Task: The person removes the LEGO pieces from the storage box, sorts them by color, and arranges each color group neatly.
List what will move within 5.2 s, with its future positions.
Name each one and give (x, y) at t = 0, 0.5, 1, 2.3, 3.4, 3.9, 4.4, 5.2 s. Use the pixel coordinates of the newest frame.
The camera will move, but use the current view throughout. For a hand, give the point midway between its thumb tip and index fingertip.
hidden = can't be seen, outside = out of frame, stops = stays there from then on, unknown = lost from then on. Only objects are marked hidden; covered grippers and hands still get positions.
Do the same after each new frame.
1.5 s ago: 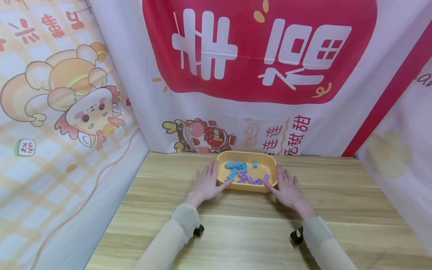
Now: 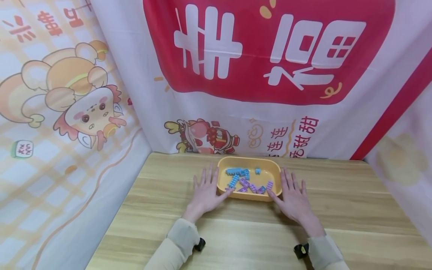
yellow plastic storage box: (249, 178) (249, 181) (249, 182) (247, 187) (246, 191) stops
long blue LEGO brick: (234, 181) (234, 181) (234, 181) (234, 181) (234, 181) (234, 181) (234, 181) (225, 193)

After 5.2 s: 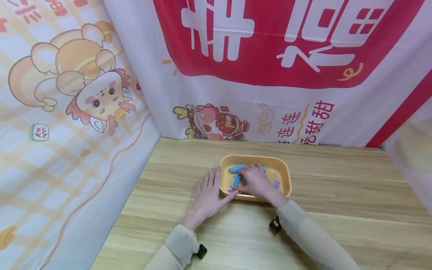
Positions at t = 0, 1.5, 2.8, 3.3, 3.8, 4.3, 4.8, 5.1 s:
long blue LEGO brick: (237, 181) (254, 175) (286, 174) (300, 174) (305, 181) (304, 184) stops
right hand: (232, 182) (248, 175) (279, 174) (293, 172) (297, 181) (297, 183) (294, 178) (294, 169)

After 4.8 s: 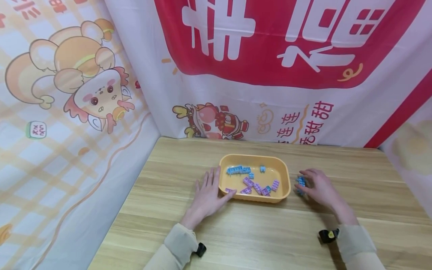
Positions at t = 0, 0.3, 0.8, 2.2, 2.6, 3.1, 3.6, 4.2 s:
small square blue LEGO brick: (251, 175) (251, 175) (251, 175) (251, 175) (253, 177) (264, 175) (285, 170) (311, 180)
right hand: (293, 178) (294, 169) (273, 168) (248, 177) (249, 179) (260, 176) (280, 172) (307, 181)

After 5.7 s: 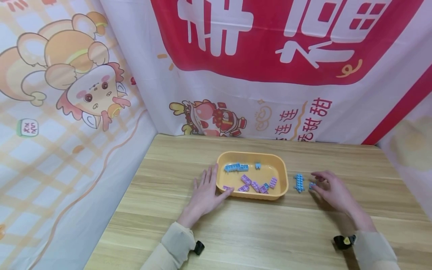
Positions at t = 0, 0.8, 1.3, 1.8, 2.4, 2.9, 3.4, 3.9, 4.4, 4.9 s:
right hand: (307, 180) (290, 173) (281, 169) (265, 166) (251, 166) (243, 166) (234, 166) (229, 168) (225, 168) (223, 168)

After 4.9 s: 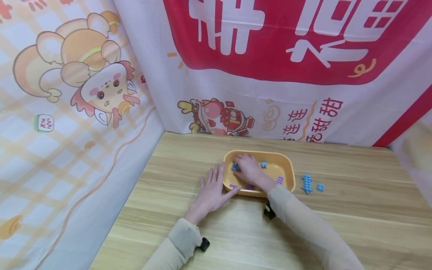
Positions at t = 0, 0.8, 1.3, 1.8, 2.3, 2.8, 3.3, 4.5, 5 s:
long blue LEGO brick: (237, 167) (248, 163) (255, 163) (254, 163) (262, 165) (265, 162) (266, 164) (280, 165) (301, 166)
right hand: (230, 167) (241, 164) (250, 164) (252, 163) (257, 164) (261, 162) (261, 164) (274, 164) (295, 165)

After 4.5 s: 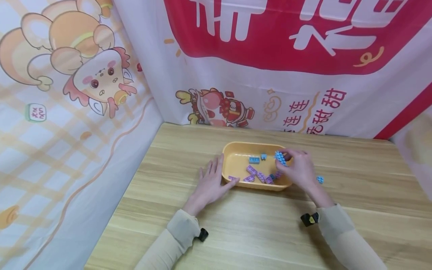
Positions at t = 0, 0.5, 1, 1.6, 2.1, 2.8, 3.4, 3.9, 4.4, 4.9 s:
long blue LEGO brick: (280, 158) (302, 159) (324, 168) (333, 176) (333, 178) (332, 180) stops
right hand: (274, 157) (295, 158) (317, 166) (326, 174) (327, 176) (312, 157) (277, 153) (259, 162) (252, 165) (247, 165)

